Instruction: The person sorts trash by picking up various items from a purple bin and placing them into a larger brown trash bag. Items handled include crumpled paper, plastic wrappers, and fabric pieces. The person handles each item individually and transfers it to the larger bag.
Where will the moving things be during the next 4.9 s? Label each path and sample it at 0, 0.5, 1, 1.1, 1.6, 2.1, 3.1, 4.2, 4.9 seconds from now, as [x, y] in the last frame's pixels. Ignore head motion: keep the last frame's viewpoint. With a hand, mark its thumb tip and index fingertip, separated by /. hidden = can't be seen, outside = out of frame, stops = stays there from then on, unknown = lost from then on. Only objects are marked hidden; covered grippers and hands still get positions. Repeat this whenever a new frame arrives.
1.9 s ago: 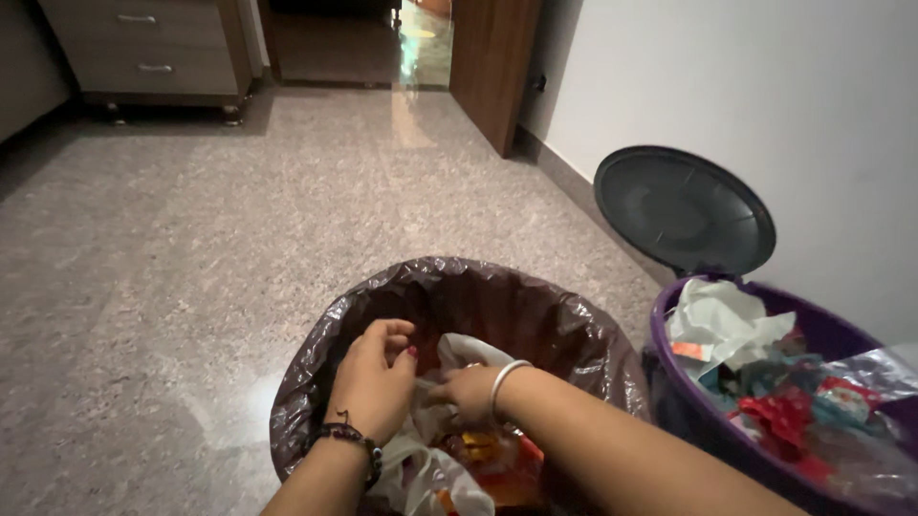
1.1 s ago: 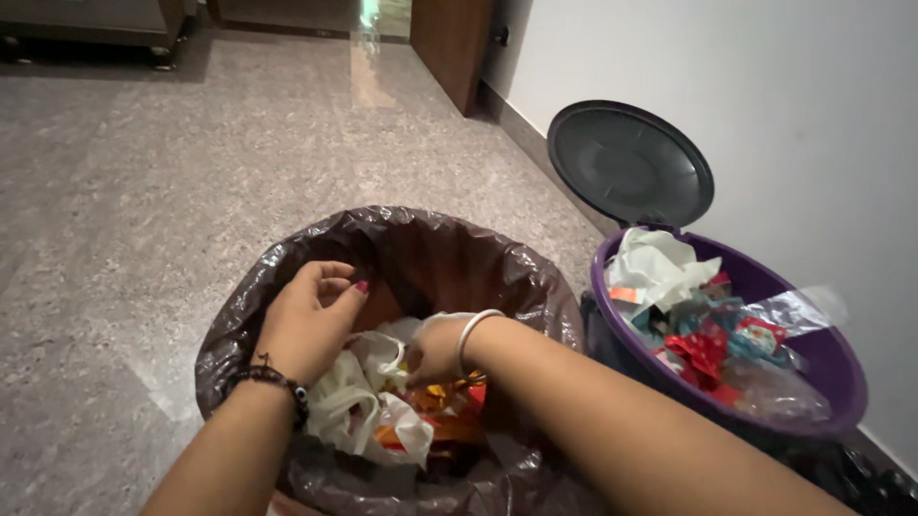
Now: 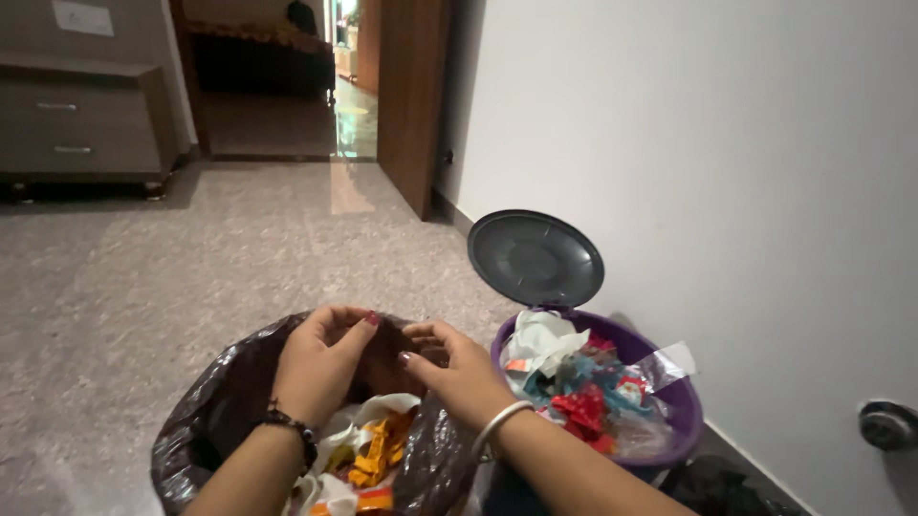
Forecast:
red and white sachet: [628, 388] [628, 388] [628, 388] [628, 388] [645, 371] [651, 355] [478, 321] [305, 361] hidden
pink and white sachet: [551, 414] [551, 414] [551, 414] [551, 414] hidden hidden [543, 411] [386, 349] [336, 429]
left hand: [372, 321]/[372, 318] [488, 320]/[480, 323] [560, 330]/[551, 329] [569, 335]/[562, 335] [578, 349]/[569, 349] [576, 348]/[564, 350] [468, 332]/[468, 325] [292, 361]/[293, 353] [291, 381]/[283, 351]
right hand: [407, 361]/[403, 338] [555, 340]/[549, 328] [643, 355]/[632, 341] [651, 358]/[641, 346] [635, 372]/[645, 358] [646, 351]/[650, 340] [551, 418]/[547, 403] [390, 344]/[389, 336] [340, 369]/[345, 346]

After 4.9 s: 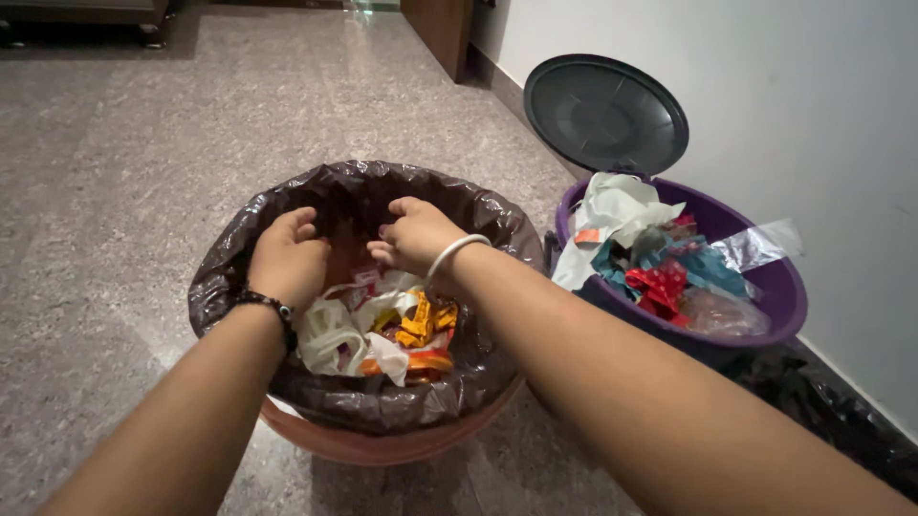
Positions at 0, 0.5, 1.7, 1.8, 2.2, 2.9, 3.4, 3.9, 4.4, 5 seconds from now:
small orange wrapper: [587, 236] [587, 236] [587, 236] [587, 236] [587, 236] [495, 223] [433, 213] [396, 274] [361, 333] [361, 333]
left hand: [323, 244]/[310, 212] [371, 225]/[359, 210] [547, 224]/[543, 218] [555, 235]/[551, 232] [571, 266]/[555, 242] [557, 247]/[544, 236] [392, 210]/[360, 187] [444, 211]/[411, 188] [582, 197]/[560, 179] [589, 192]/[569, 171]
right hand: [376, 233]/[377, 210] [413, 244]/[412, 226] [667, 218]/[660, 211] [663, 222]/[659, 216] [611, 252]/[607, 224] [590, 233]/[583, 227] [457, 230]/[455, 205] [511, 231]/[504, 199] [641, 203]/[637, 184] [598, 240]/[609, 186]

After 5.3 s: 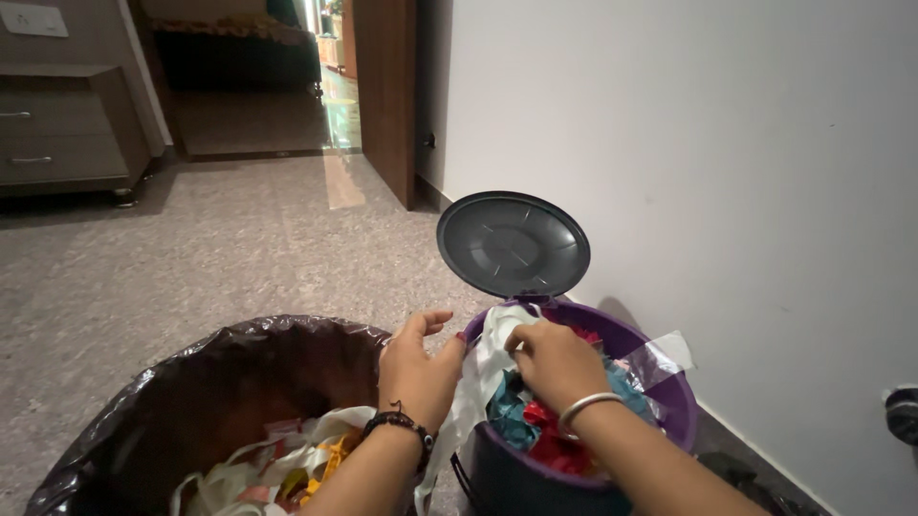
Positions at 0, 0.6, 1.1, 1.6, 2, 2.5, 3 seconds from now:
crumpled white fabric piece: [495, 344] [500, 354] [491, 380] [474, 379] [463, 369] [425, 381] [354, 379]
left hand: [457, 340]/[444, 319] [481, 360]/[466, 327] [477, 360]/[483, 362] [443, 330]/[450, 324] [383, 351]/[386, 343] [451, 416]/[440, 359] [309, 358]/[323, 344]
right hand: [514, 354]/[511, 350] [498, 315]/[496, 310] [471, 333]/[467, 313] [468, 405]/[467, 388] [530, 384]/[517, 360] [437, 393]/[448, 347] [389, 434]/[395, 409]

